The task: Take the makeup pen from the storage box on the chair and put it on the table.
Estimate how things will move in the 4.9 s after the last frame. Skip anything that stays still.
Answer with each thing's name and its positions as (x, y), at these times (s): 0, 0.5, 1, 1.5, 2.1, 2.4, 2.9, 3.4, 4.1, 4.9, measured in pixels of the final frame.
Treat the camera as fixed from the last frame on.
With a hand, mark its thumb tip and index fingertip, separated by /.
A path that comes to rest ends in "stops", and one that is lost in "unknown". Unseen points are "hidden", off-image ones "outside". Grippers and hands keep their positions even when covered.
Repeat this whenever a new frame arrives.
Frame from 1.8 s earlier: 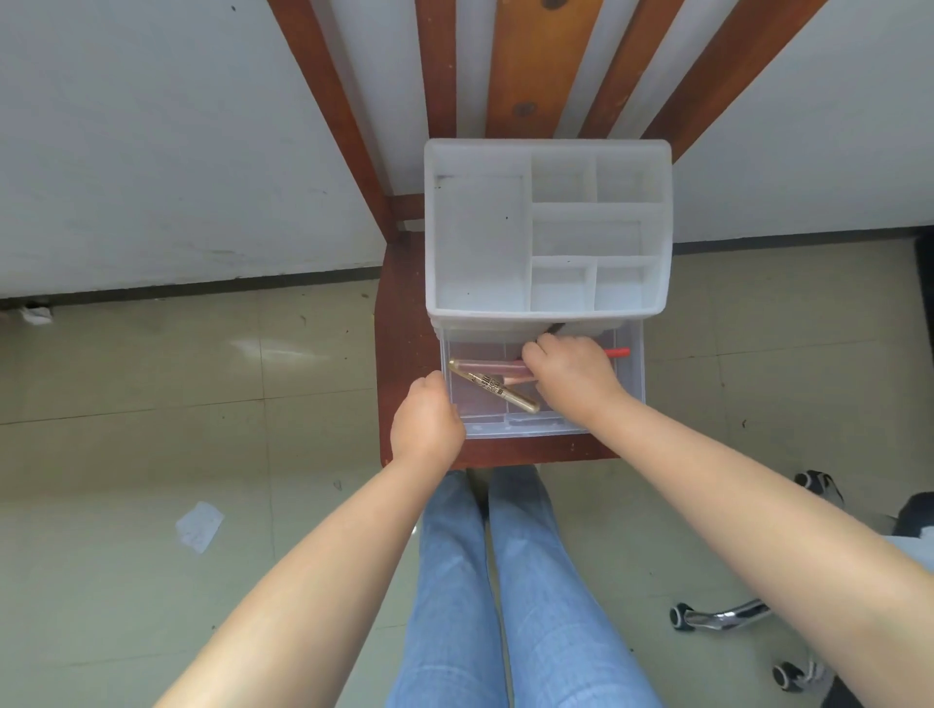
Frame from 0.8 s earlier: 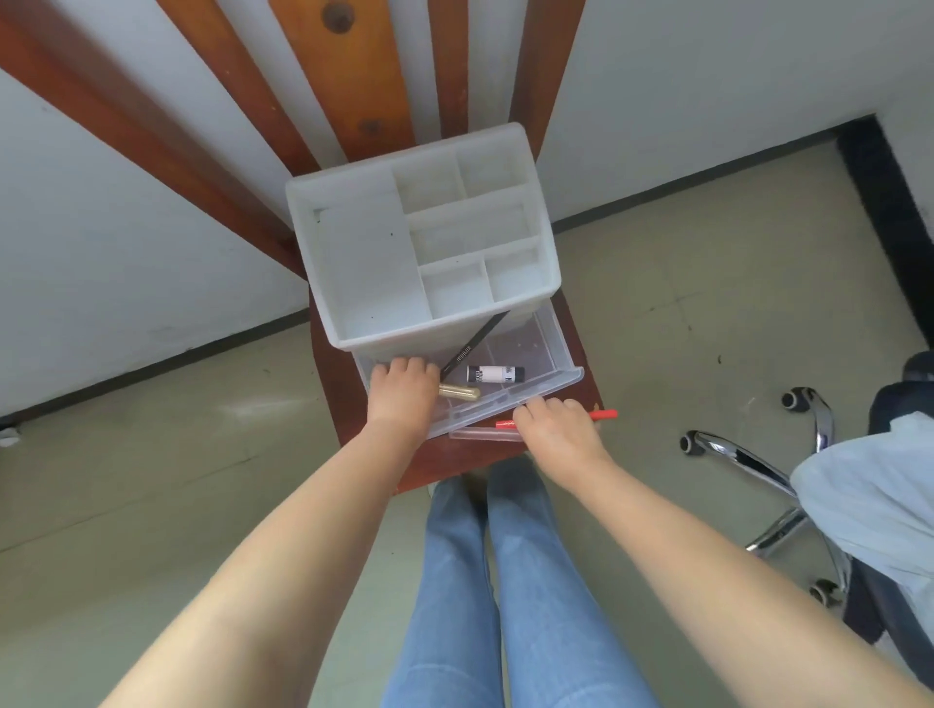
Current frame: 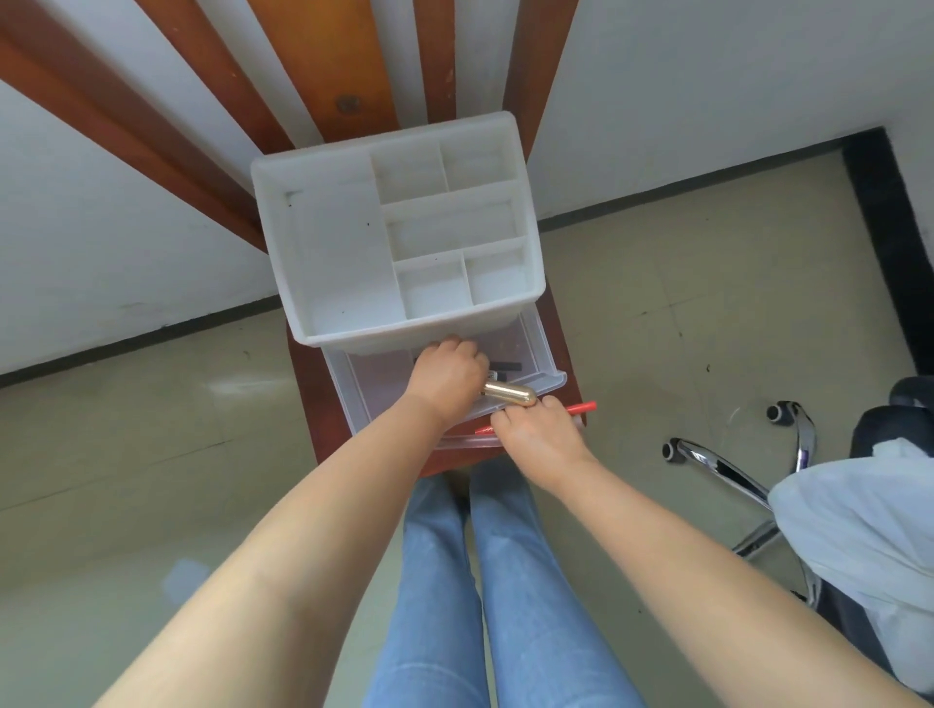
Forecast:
clear plastic drawer: (442, 380) (452, 375) (437, 331) (423, 333) stops
bunch of red and pink makeup pens: (521, 428) (513, 427) (428, 365) (599, 387) hidden hidden hidden hidden hidden hidden
bunch of gold tube, black pencil and small bottle: (492, 387) (466, 358) (296, 364) (427, 220) hidden hidden hidden hidden hidden hidden
left hand: (472, 371)/(476, 359) (448, 374)/(441, 358) (273, 387)/(262, 385) (349, 218)/(365, 212) unknown
right hand: (522, 425)/(505, 414) (532, 434)/(511, 411) (446, 353)/(414, 319) (591, 360)/(554, 320) unknown

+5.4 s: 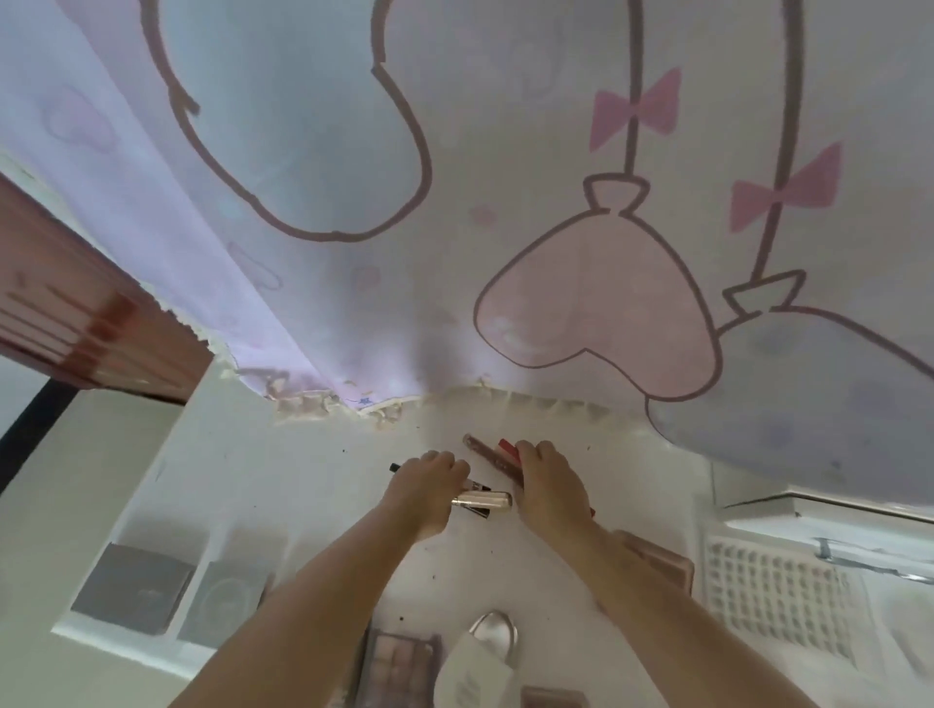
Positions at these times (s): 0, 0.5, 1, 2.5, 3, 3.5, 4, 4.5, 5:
bunch of red and pink makeup pens: (518, 470) (526, 462) (475, 678) hidden hidden hidden hidden hidden hidden
bunch of gold tube, black pencil and small bottle: (467, 496) (482, 484) (482, 484) hidden hidden hidden hidden hidden hidden
left hand: (445, 487)/(458, 469) (431, 484)/(445, 438) outside unknown
right hand: (518, 478)/(517, 441) (508, 467)/(515, 423) outside unknown

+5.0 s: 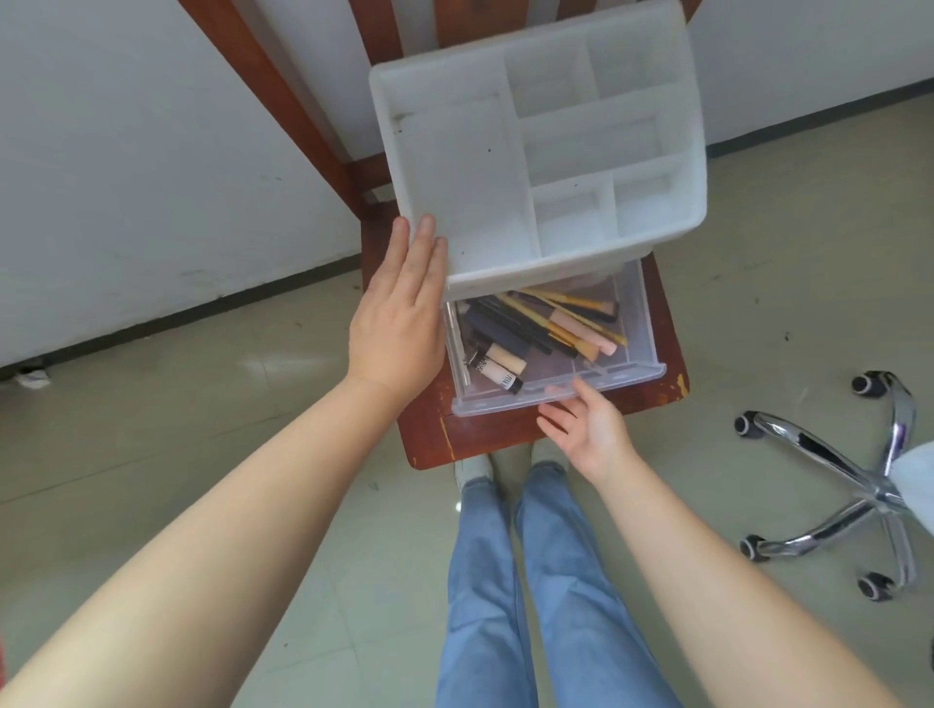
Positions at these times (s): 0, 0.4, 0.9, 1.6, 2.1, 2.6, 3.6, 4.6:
bunch of yellow, black and pink makeup brushes: (562, 321) (562, 321) (556, 319) (566, 323) (593, 333) (616, 417) (599, 415) (605, 417)
bunch of dark pencils and small cosmetic tubes: (496, 347) (496, 347) (496, 347) (496, 347) (496, 347) (513, 348) (533, 328) (516, 334)
left hand: (413, 314)/(423, 247) (468, 442)/(472, 405) (436, 456)/(457, 447) (440, 477)/(460, 452) (454, 422)/(471, 400) (501, 372)/(517, 310) (526, 336)/(536, 308) (516, 353)/(515, 320)
right hand: (565, 383)/(554, 382) (551, 407)/(546, 417) (561, 344)/(542, 279) (572, 339)/(537, 280) (604, 353)/(593, 335) (622, 433)/(607, 407) (618, 416)/(586, 399) (623, 420)/(593, 400)

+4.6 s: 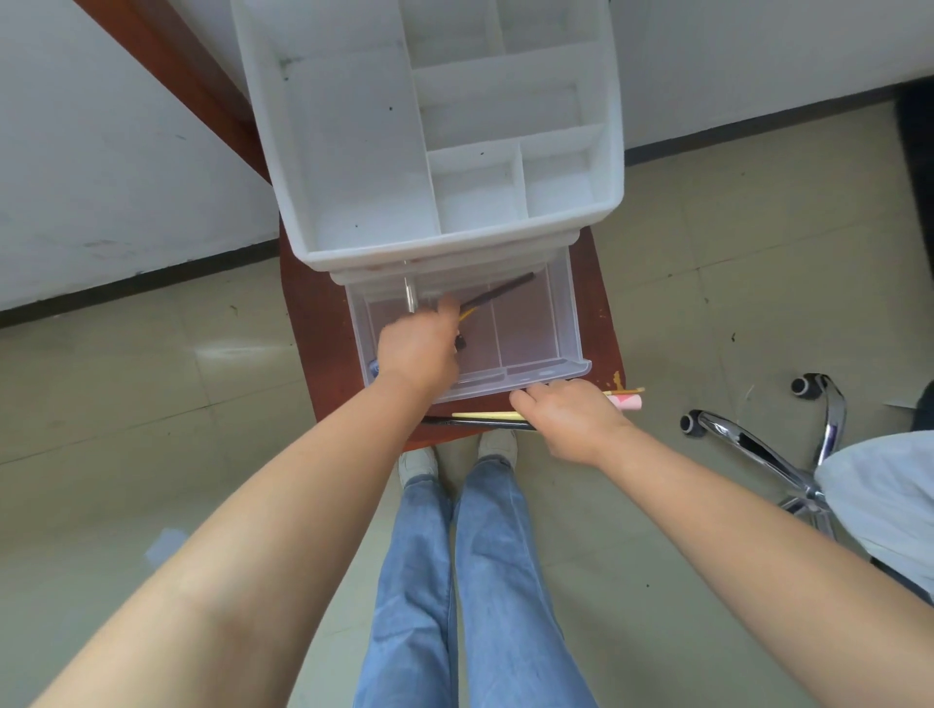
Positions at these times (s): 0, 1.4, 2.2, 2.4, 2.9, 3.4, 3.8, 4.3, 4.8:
clear plastic drawer: (467, 330) (467, 330) (486, 280) (476, 272) (548, 279) hidden hidden hidden hidden
bunch of yellow, black and pink makeup brushes: (533, 413) (534, 415) (524, 326) (535, 300) (619, 339) outside hidden hidden hidden
bunch of dark pencils and small cosmetic tubes: (445, 321) (462, 332) (412, 297) (409, 299) (502, 250) outside hidden hidden hidden
left hand: (439, 342)/(439, 306) (432, 340)/(454, 304) (372, 321)/(392, 278) (359, 320)/(384, 279) (435, 266)/(487, 220) outside unknown
right hand: (550, 416)/(521, 395) (559, 418)/(522, 396) (519, 335)/(479, 291) (523, 309)/(487, 268) (627, 356)/(589, 309) outside unknown

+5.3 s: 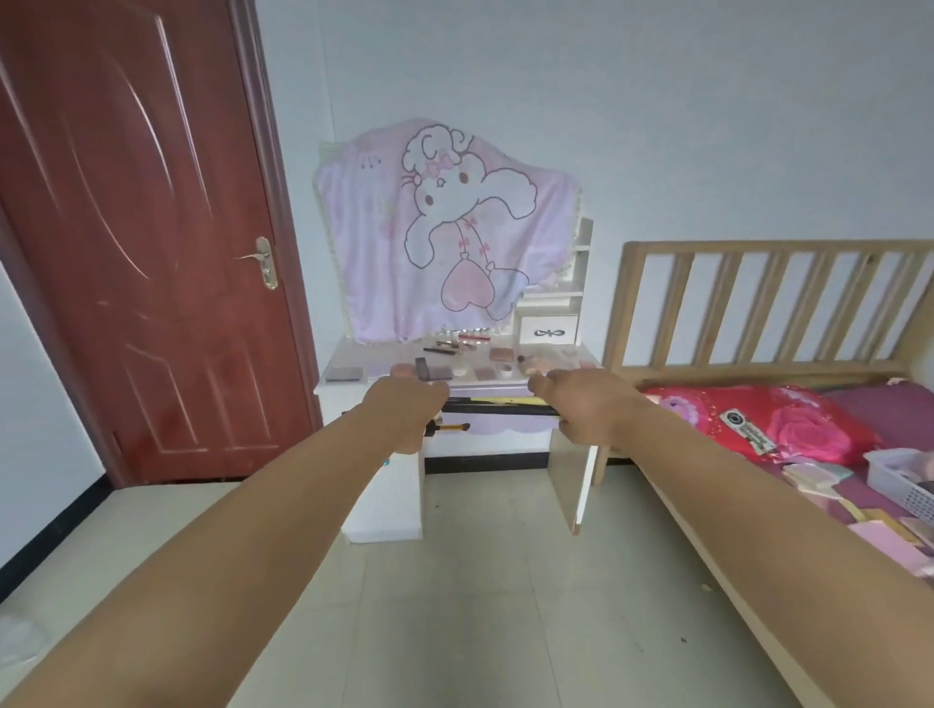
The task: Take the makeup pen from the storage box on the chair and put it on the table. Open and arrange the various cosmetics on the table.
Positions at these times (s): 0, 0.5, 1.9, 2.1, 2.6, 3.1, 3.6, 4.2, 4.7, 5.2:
bunch of yellow, black and pink makeup brushes: (533, 404) (484, 302) (460, 351) stops
bunch of dark pencils and small cosmetic tubes: (435, 416) (415, 309) (421, 345) stops
silver rectangular powder compact: (344, 374) (344, 374) (344, 374) (344, 374) (344, 374) (344, 374) (340, 372) (336, 344) (339, 316) (331, 316)
left hand: (407, 420)/(427, 395) (398, 307)/(408, 296) (422, 345)/(422, 340) (428, 346)/(424, 337) (396, 344)/(394, 340) (323, 378)/(321, 375) (309, 383)/(306, 382) (326, 350)/(325, 346) (334, 324)/(329, 313) (325, 325)/(322, 313)
right hand: (569, 405)/(533, 381) (502, 305)/(495, 297) (450, 345)/(449, 336) (449, 343)/(452, 333) (432, 338)/(429, 332) (361, 370)/(359, 369) (349, 374)/(348, 372) (340, 342)/(340, 342) (340, 320)/(343, 322) (332, 317)/(329, 318)

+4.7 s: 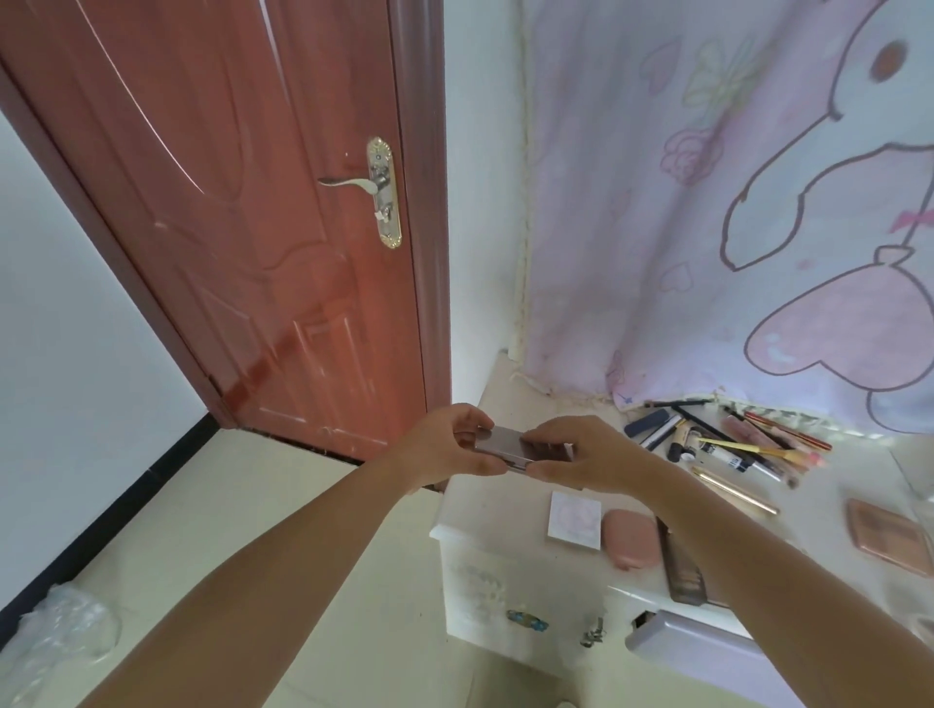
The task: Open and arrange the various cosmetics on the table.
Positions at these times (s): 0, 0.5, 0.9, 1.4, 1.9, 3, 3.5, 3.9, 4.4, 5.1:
silver rectangular powder compact: (521, 448) (502, 464) (507, 465) (499, 493) (496, 487) (514, 477) stops
small white square compact: (575, 520) (575, 520) (575, 520) (575, 520) (575, 520) (566, 488) (621, 394) (619, 385) (610, 385) (573, 512)
left hand: (504, 472)/(496, 428) (480, 485)/(477, 432) (478, 495)/(482, 419) (476, 530)/(464, 464) (482, 519)/(472, 482) (515, 488)/(506, 455) (596, 410)/(587, 372) (601, 402)/(596, 364) (573, 412)/(584, 369) (545, 549)/(545, 518)
right hand: (523, 466)/(527, 451) (502, 458)/(493, 439) (516, 462)/(510, 446) (520, 455)/(508, 469) (513, 452)/(508, 469) (560, 514)/(554, 483) (625, 404)/(619, 406) (628, 392)/(604, 390) (615, 360)/(613, 379) (581, 469)/(604, 486)

